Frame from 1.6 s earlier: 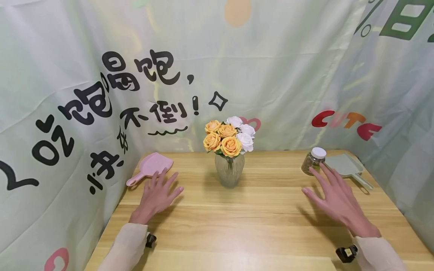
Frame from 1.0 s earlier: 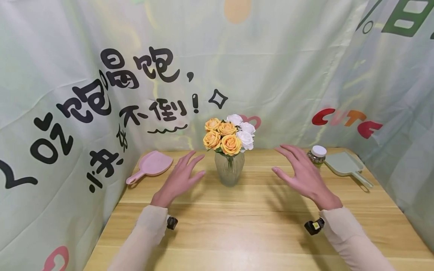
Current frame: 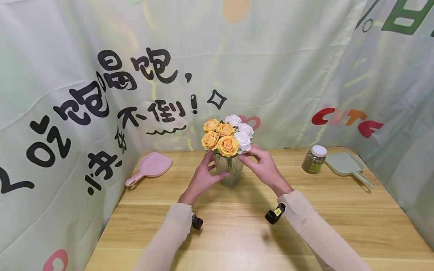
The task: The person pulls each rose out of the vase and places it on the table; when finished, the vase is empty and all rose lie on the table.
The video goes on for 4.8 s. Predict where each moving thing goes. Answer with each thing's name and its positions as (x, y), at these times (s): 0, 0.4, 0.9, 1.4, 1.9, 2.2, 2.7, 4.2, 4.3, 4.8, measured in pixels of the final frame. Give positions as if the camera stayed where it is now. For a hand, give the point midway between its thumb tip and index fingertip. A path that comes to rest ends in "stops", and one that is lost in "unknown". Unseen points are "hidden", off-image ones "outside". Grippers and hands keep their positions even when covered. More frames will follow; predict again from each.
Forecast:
large white rose: (242, 141) (236, 139) (238, 124) (244, 117) (252, 105) (253, 103) (266, 90) (383, 137) (384, 144) (356, 180)
left hand: (228, 160) (221, 161) stops
right hand: (242, 153) (236, 149) (237, 135) (239, 133) (243, 122) (243, 119) (249, 112) (378, 161) (378, 169) (359, 200)

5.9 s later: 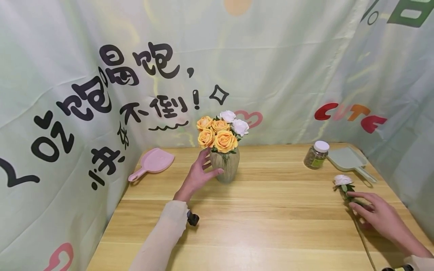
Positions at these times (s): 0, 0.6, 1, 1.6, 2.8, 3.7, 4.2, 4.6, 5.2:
orange rose: (225, 141) (225, 141) (225, 141) (225, 141) (228, 128) (252, 102) (318, 71) (330, 88) (319, 144)
right hand: (355, 198) (354, 158) (305, 141) (243, 150) (232, 141) (248, 120) (296, 94) (321, 113) (322, 161)

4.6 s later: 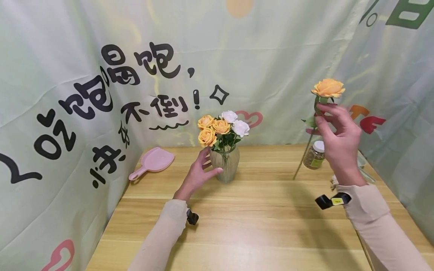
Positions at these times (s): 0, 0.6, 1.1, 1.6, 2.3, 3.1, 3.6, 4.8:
orange rose: (328, 88) (318, 144) (309, 172) (309, 177) stops
white rose: (241, 129) (241, 129) (241, 129) (241, 129) (241, 129) (241, 129) (240, 128) (258, 94)
right hand: (320, 113) (321, 161) (315, 187) (314, 191) (322, 166) (256, 144) (237, 144) (249, 114)

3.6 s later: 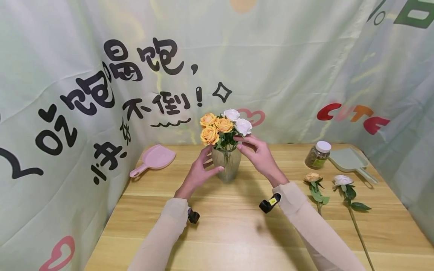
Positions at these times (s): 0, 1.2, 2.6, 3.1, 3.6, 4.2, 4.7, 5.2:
white rose: (243, 126) (263, 93) (299, 113) (292, 155) (286, 171) stops
right hand: (239, 143) (253, 113) (298, 134) (296, 173) (289, 188) (294, 186) (287, 161) (255, 142)

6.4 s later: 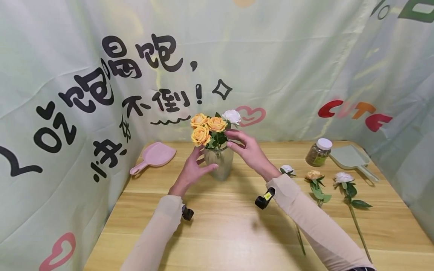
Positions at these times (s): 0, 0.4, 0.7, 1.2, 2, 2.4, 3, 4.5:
white rose: (232, 117) (235, 109) (247, 95) (293, 68) (271, 126) (260, 153) (256, 168) hidden
right hand: (229, 137) (230, 128) (238, 116) (274, 90) (273, 146) (265, 172) (261, 185) (226, 145)

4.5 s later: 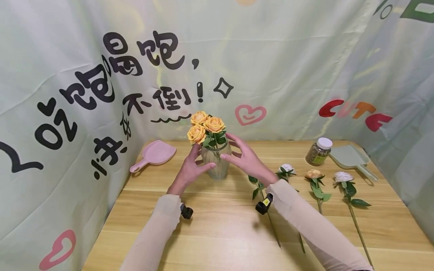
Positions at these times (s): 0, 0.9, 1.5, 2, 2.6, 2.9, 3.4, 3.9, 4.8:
orange rose: (197, 134) (197, 134) (197, 134) (197, 134) (212, 124) (202, 113) (158, 84) (162, 101) (203, 158)
ribbed glass vase: (217, 160) (227, 161) (233, 161) stops
left hand: (214, 151) (224, 155) (228, 152) (227, 150) (222, 139) (214, 128) (178, 99) (176, 117) (209, 173)
right hand: (227, 144) (237, 148) (245, 149) stops

